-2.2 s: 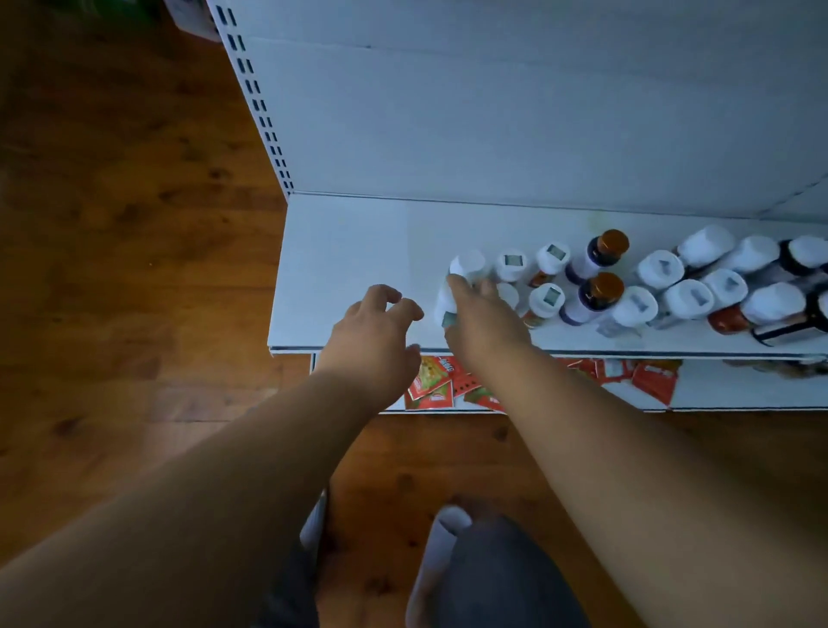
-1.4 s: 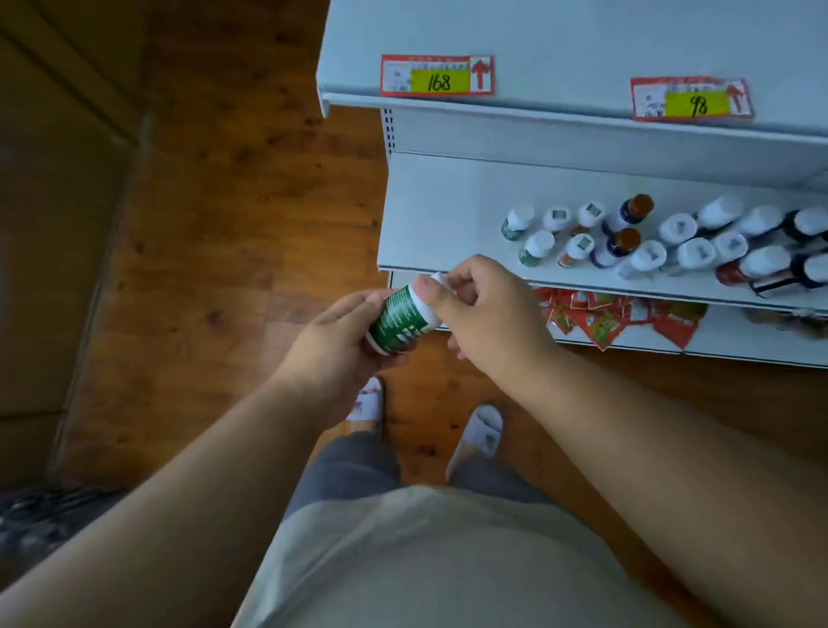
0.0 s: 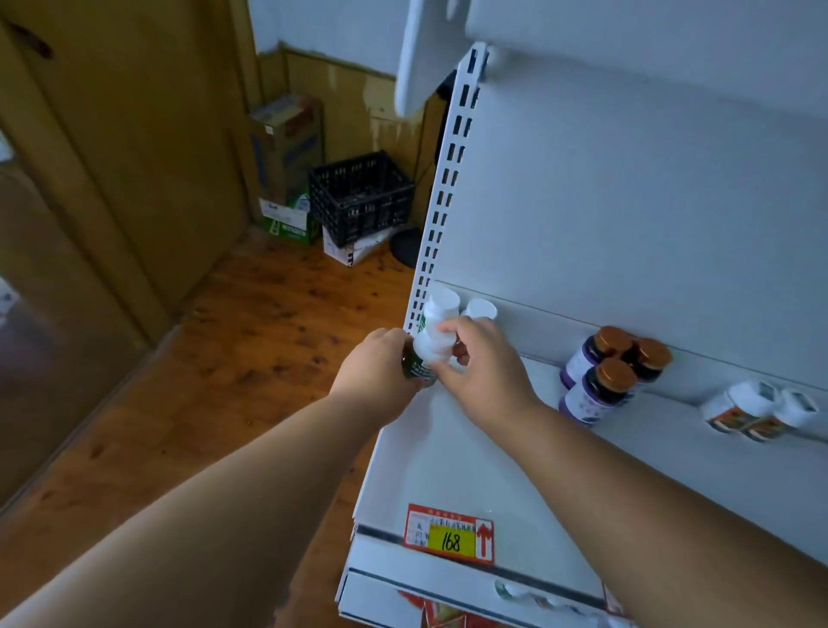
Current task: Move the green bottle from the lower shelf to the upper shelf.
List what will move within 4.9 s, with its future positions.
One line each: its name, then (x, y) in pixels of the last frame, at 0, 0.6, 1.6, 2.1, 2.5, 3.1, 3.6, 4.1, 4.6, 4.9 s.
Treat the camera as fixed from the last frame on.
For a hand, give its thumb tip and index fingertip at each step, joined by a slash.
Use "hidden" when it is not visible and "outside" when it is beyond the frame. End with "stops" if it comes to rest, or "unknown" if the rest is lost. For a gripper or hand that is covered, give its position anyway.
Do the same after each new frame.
green-label bottle with white cap: (499, 551) (499, 551) (499, 551) (499, 551) (488, 565) outside (521, 571) (480, 387) (472, 357) (470, 356)
left hand: (433, 373)/(419, 350) (415, 401)/(402, 359) outside (496, 556)/(509, 523) (490, 553)/(491, 530) outside (514, 514)/(515, 502) (434, 400)/(436, 371) (443, 400)/(450, 375) (473, 443)/(478, 406)
right hand: (434, 364)/(437, 330) (442, 390)/(459, 346) outside (486, 605)/(494, 584) (489, 602)/(501, 581) outside (506, 585)/(536, 528) (465, 399)/(494, 374) (456, 374)/(489, 352) (503, 446)/(532, 410)

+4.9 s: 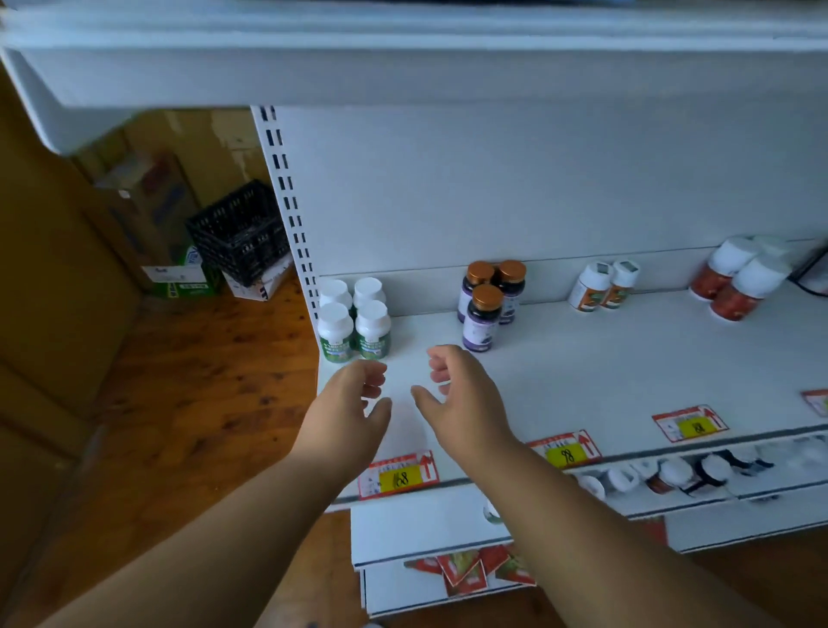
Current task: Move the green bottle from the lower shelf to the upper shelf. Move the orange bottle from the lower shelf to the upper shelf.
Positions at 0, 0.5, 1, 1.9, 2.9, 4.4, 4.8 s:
green-label bottle with white cap: (493, 511) (493, 511) (500, 510) outside (337, 374) hidden hidden
left hand: (389, 394)/(384, 363) (530, 581)/(527, 539) (489, 551)/(489, 524) outside (333, 401)/(317, 371) (565, 593)/(565, 564) (513, 505)/(505, 480)
right hand: (412, 386)/(427, 349) (565, 570)/(565, 532) (499, 521)/(503, 493) outside/(507, 617) (337, 382)/(337, 345) (583, 587)/(583, 548) (538, 539)/(535, 518)

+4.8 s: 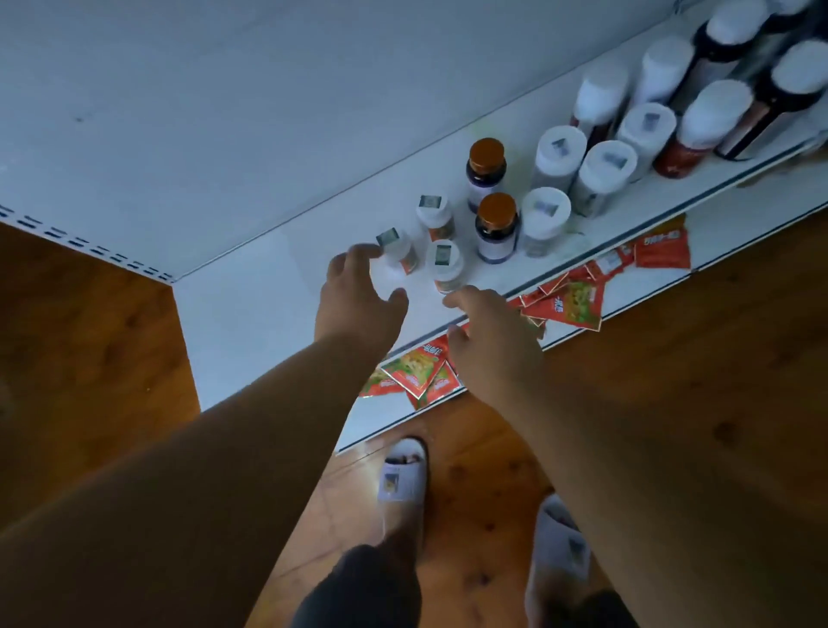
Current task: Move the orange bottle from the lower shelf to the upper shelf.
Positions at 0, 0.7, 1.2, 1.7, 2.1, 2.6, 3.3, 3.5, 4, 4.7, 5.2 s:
small orange-label white bottle: (397, 251) (372, 321) hidden hidden hidden hidden hidden hidden hidden hidden hidden
small orange-label white bottle: (445, 265) (445, 265) (445, 265) (445, 265) (445, 265) (445, 265) (445, 265) (445, 265) (445, 265) (444, 264) (601, 340)
left hand: (401, 286)/(382, 251) (341, 317)/(339, 292) unknown
right hand: (450, 324)/(444, 293) (403, 327)/(406, 299) unknown

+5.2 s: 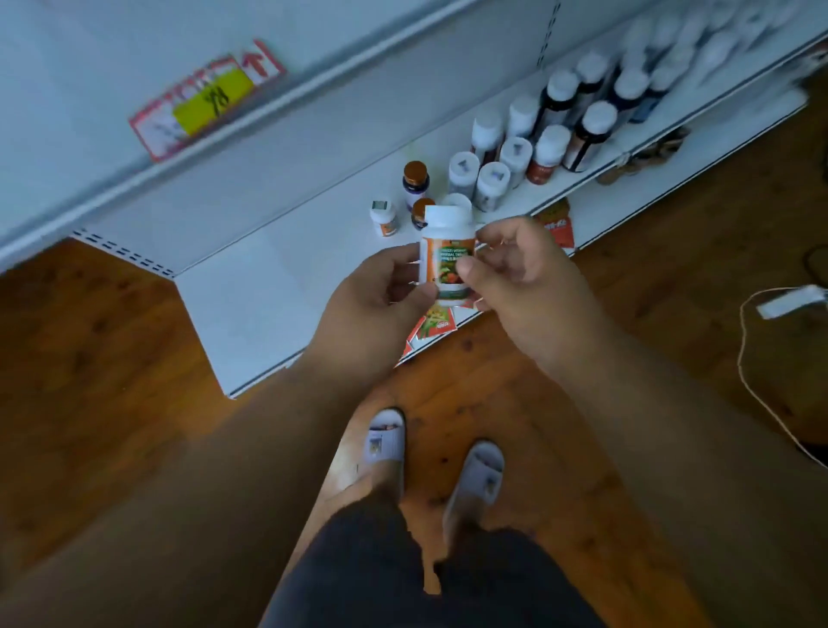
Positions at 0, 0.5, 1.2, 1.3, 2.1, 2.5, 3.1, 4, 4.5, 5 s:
small orange-label white bottle: (448, 254) outside outside outside outside stops
small orange-label white bottle: (383, 216) (383, 216) (383, 216) (383, 216) (383, 216) (383, 216) (383, 216) (379, 223) (483, 265) outside
left hand: (430, 282)/(430, 253) outside outside outside outside outside (398, 279)/(391, 243) (376, 216)/(365, 215) (433, 231)/(464, 258) outside

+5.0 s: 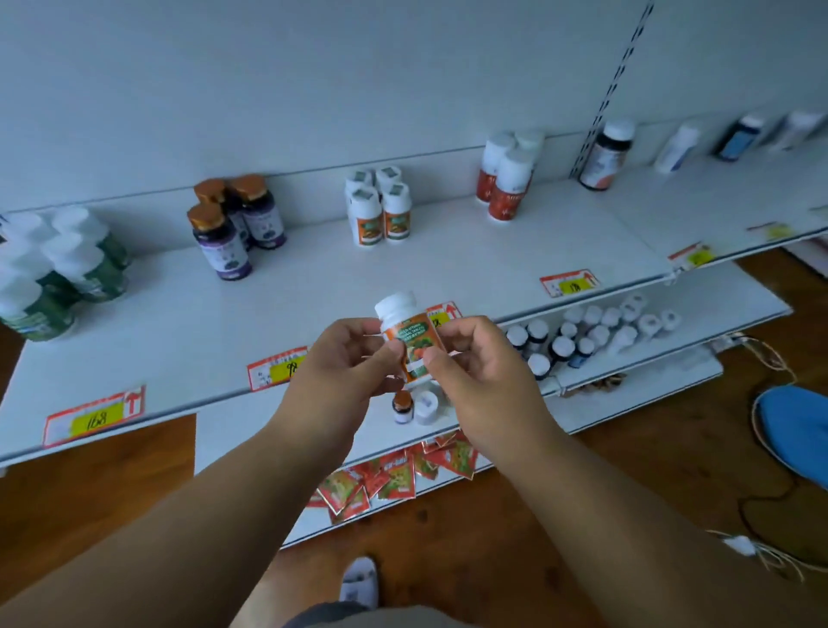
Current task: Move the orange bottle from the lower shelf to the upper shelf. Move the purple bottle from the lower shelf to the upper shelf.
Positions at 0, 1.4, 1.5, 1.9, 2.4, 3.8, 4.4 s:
small orange-label white bottle: (413, 338) (373, 235) stops
purple bottle with copper cap: (402, 407) (402, 407) (402, 407) (402, 407) (402, 407) (339, 383) (241, 274)
left hand: (395, 342)/(388, 331) (359, 328)/(363, 286) (361, 359)/(369, 318) (390, 457)/(397, 423) (396, 430)/(387, 408) (314, 349)/(337, 341) (247, 308)/(218, 234)
right hand: (421, 345)/(431, 331) (366, 309)/(383, 270) (373, 341)/(387, 302) (405, 437)/(413, 405) (407, 438)/(412, 419) (345, 393)/(349, 366) (243, 272)/(238, 205)

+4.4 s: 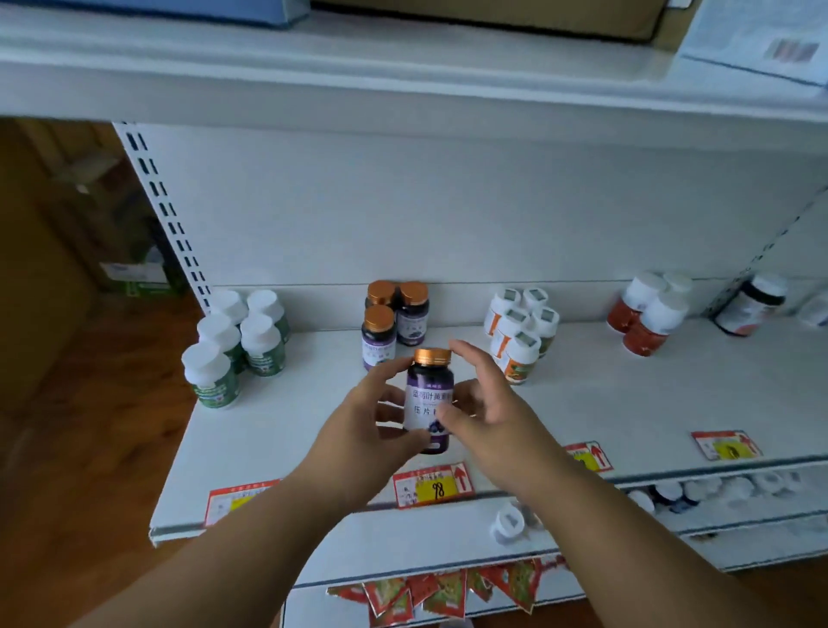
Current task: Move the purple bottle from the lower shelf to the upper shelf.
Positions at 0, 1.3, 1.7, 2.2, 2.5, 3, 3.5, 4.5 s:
purple bottle with copper cap: (430, 399) (415, 336) stops
purple bottle with copper cap: (487, 484) (487, 484) (487, 484) (487, 484) (487, 484) (485, 484) outside (389, 384)
left hand: (430, 434)/(417, 358) (440, 423)/(446, 385) (536, 580)/(549, 531) (488, 580)/(489, 553) (481, 513)/(474, 498) (493, 481)/(482, 468) (492, 598)/(495, 592) (384, 397)/(380, 367)
right hand: (436, 400)/(446, 337) (459, 416)/(474, 363) (569, 559)/(582, 517) (508, 585)/(516, 556) (493, 546)/(500, 529) (502, 542)/(509, 523) outside (391, 395)/(402, 373)

